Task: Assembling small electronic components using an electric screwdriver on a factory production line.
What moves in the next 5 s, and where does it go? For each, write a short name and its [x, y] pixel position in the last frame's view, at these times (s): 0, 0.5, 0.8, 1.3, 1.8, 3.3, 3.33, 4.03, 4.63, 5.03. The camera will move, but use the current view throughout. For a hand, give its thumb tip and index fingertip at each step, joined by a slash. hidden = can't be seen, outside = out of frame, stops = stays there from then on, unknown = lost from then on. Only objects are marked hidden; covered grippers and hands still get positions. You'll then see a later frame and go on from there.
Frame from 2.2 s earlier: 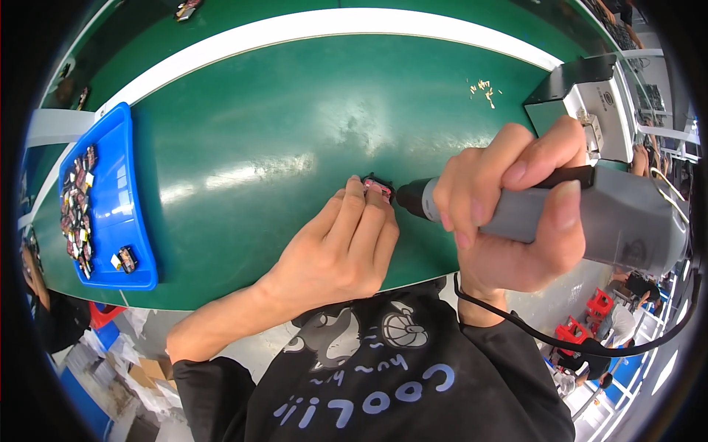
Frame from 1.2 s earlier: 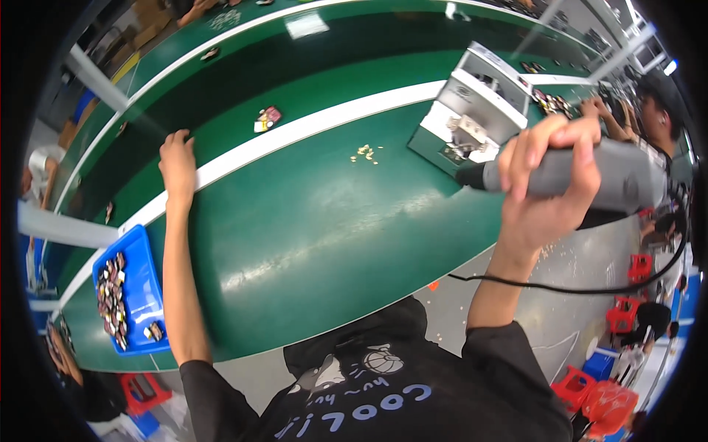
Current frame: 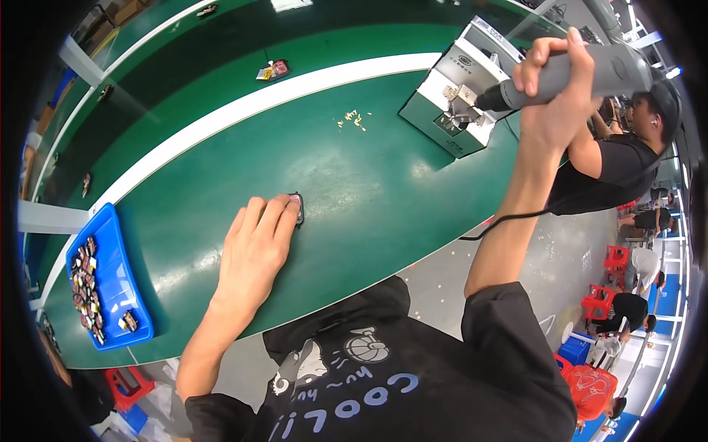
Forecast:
grey electric screwdriver: [564, 80] [524, 66] [553, 80] [501, 68] [396, 150] [360, 150] [357, 151] [455, 132] [532, 65] [463, 133]
small pink and black electronic component: [293, 208] [294, 200] [295, 201] [295, 203] [295, 202] [294, 203] [295, 203] [316, 169] [285, 58] [285, 58]
left hand: [276, 234]/[292, 203] [288, 228]/[297, 205] [290, 229]/[299, 205] [291, 228]/[299, 210] [299, 225]/[300, 215] [301, 227]/[302, 218] [301, 227]/[302, 218] [301, 185]/[313, 170] [115, 268]/[100, 256] [147, 312]/[129, 301]
right hand: [574, 39]/[553, 45] [526, 26]/[511, 41] [563, 42]/[539, 44] [512, 31]/[496, 47] [437, 98]/[372, 122] [359, 112]/[333, 133] [353, 116]/[330, 137] [417, 108]/[400, 112] [540, 34]/[523, 45] [506, 87]/[478, 92]

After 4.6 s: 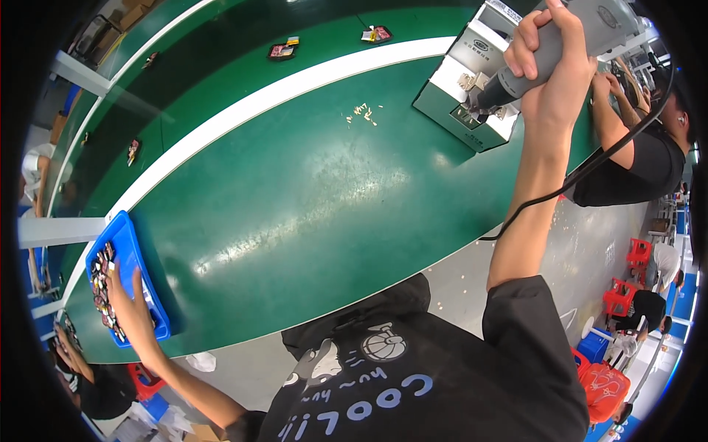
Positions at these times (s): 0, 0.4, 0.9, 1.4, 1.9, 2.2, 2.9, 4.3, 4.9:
grey electric screwdriver: [553, 53] [479, 134] [471, 193] [481, 198] [382, 231] [335, 232] [349, 244] hidden hidden
small pink and black electronic component: [149, 321] [149, 319] [239, 256] [266, 243] [278, 242] [281, 241] [268, 247] hidden hidden
left hand: [133, 276]/[118, 266] [166, 315]/[149, 306] [271, 257]/[245, 231] [278, 260]/[279, 235] [293, 255]/[294, 246] [296, 259]/[300, 244] [289, 261]/[288, 248] [113, 335]/[110, 331] [111, 335]/[106, 332]
right hand: [560, 18]/[541, 31] [526, 82]/[494, 88] [554, 145]/[481, 137] [552, 149]/[491, 151] [457, 198]/[384, 190] [376, 217]/[332, 203] [417, 242]/[364, 209] [389, 221]/[347, 198] [411, 300]/[366, 260]

